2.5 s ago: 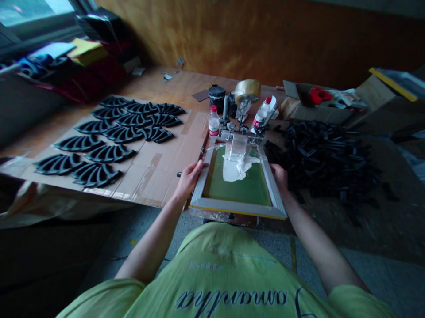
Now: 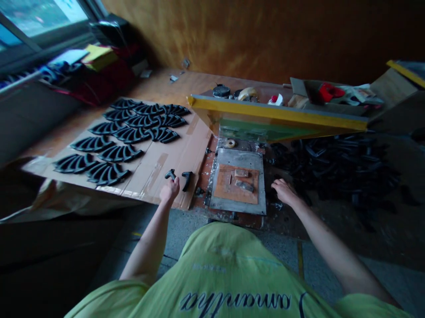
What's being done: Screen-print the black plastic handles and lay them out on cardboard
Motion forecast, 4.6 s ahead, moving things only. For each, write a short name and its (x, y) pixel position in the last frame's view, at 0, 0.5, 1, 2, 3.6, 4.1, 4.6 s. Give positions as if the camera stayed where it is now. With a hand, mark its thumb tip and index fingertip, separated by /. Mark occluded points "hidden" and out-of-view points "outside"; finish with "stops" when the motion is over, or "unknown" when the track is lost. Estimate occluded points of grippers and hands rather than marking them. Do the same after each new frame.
hinged screen-printing frame with green mesh: (262, 123) (262, 123) (244, 176) (237, 178) (263, 121) (263, 121) (242, 179)
clear ink squeegee: hidden hidden (242, 144) (236, 187) hidden hidden (239, 155)
black plastic handle: (275, 185) (243, 179) hidden hidden (169, 181) (173, 181) (173, 181)
black plastic handle: hidden hidden hidden hidden (276, 178) (238, 181) hidden
right hand: (279, 188)/(270, 188) (248, 179)/(243, 175) (268, 163)/(265, 160) (241, 187)/(236, 187) (280, 183)/(277, 178) (245, 181)/(238, 179) (275, 164)/(267, 162)

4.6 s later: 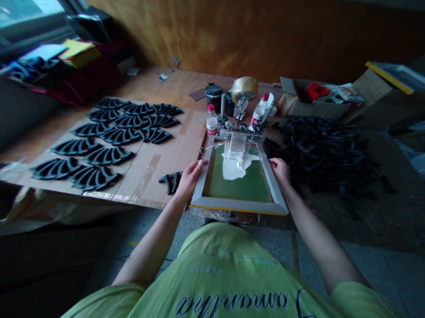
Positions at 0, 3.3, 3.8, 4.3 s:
hinged screen-printing frame with green mesh: (237, 177) (254, 117) (233, 177) (232, 176)
clear ink squeegee: (236, 147) (236, 147) (236, 147) (235, 180)
left hand: (203, 162)/(208, 162) (189, 116)/(204, 119) (209, 178)/(205, 170) (209, 178)/(207, 174)
right hand: (269, 160)/(261, 159) (237, 180)/(230, 177) (243, 155)/(246, 141) (240, 183)/(238, 185)

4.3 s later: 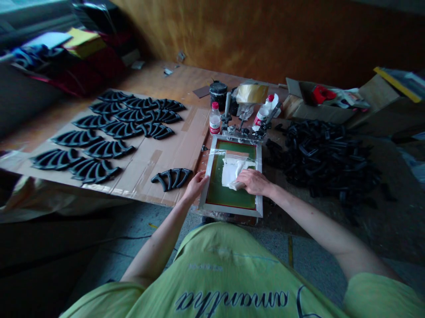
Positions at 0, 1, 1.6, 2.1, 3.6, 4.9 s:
hinged screen-printing frame with green mesh: (233, 176) (253, 137) (260, 120) (260, 120) (260, 120) (259, 130)
clear ink squeegee: (237, 180) (246, 115) (246, 115) (246, 115) (246, 115) hidden
black plastic handle: (187, 177) (187, 177) (187, 177) (187, 177) (170, 152) (158, 146)
black plastic handle: (180, 178) (180, 178) (180, 178) (180, 178) (162, 150) (153, 145)
black plastic handle: (173, 178) (173, 178) (173, 178) (173, 178) (155, 147) (147, 145)
black plastic handle: (167, 178) (167, 178) (167, 178) (167, 178) (145, 144) (141, 145)
black plastic handle: (159, 179) (159, 179) (159, 179) (159, 179) (141, 144) (135, 145)
black plastic handle: hidden (237, 177) (205, 174) (151, 186) (141, 146) (130, 145)
black plastic handle: hidden hidden hidden (288, 177) (231, 177) (235, 177)
left hand: (209, 177)/(207, 173) (195, 125)/(209, 125) (212, 173)/(214, 179) (160, 182)/(160, 191) (166, 162)/(163, 154) (196, 116)/(211, 127)
right hand: (240, 184)/(238, 186) (254, 166)/(256, 167) (249, 180)/(244, 177) (286, 179)/(286, 175) (231, 173)/(232, 176) (244, 183)/(240, 181)

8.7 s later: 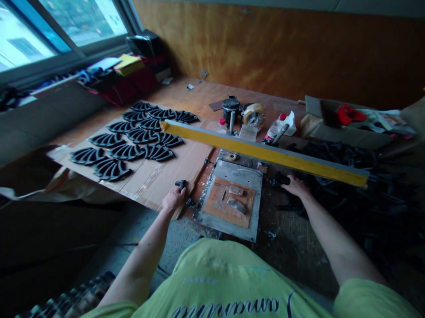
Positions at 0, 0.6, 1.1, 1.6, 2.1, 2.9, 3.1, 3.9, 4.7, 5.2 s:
hinged screen-printing frame with green mesh: (256, 155) (256, 155) (256, 155) (256, 155) (231, 195) (232, 196) (231, 196) (260, 141) stops
clear ink squeegee: (248, 133) (248, 133) (248, 133) (248, 133) (248, 133) (236, 198) (232, 195) hidden hidden hidden
black plastic handle: hidden (289, 205) (240, 194) (230, 195) hidden hidden hidden (234, 198) hidden hidden
black plastic handle: hidden hidden (273, 219) (273, 219) hidden hidden hidden hidden (275, 209) (235, 197)
left hand: (185, 189)/(182, 194) (186, 187)/(181, 192) (191, 172)/(188, 178) (194, 143)/(202, 152) (189, 166)/(202, 171) (205, 190)/(206, 184) (205, 190)/(206, 184) (191, 137)/(205, 140) unknown

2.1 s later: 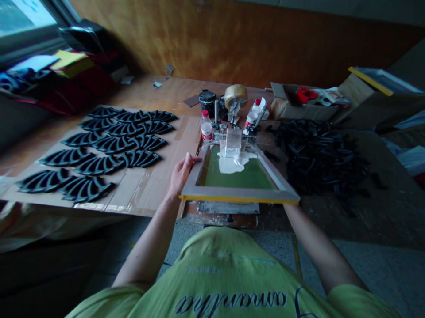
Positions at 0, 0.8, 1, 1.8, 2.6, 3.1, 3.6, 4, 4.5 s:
hinged screen-printing frame with green mesh: (236, 171) (230, 180) (229, 181) (246, 123) (245, 123) (245, 123) (233, 179) (229, 181) (230, 181)
clear ink squeegee: (232, 141) (233, 183) (229, 181) hidden hidden hidden (232, 149) (227, 162) (228, 178)
black plastic handle: hidden hidden hidden (233, 181) hidden hidden (169, 186) stops
black plastic handle: hidden hidden hidden hidden (267, 183) (233, 180) hidden hidden hidden
left hand: (189, 155)/(200, 160) (205, 181)/(203, 176) (204, 181)/(203, 176) (187, 126)/(199, 128) unknown

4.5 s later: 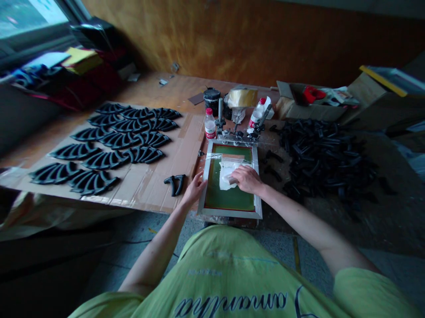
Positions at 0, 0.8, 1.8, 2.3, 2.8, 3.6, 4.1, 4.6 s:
hinged screen-printing frame with green mesh: (232, 180) (246, 140) (251, 124) (251, 124) (235, 180) (231, 181) (231, 181) (249, 121)
clear ink squeegee: (230, 177) (238, 122) (238, 122) (238, 122) (238, 122) (234, 180) (229, 160) hidden
black plastic handle: hidden (234, 180) (162, 187) stops
black plastic handle: (273, 172) (273, 172) (270, 171) (232, 179) hidden hidden hidden (235, 180)
left hand: (208, 182)/(204, 173) (191, 131)/(204, 133) (171, 184)/(170, 193) unknown
right hand: (236, 182)/(233, 183) (249, 170)/(252, 172) (273, 174)/(271, 168) (239, 181)/(232, 178) unknown

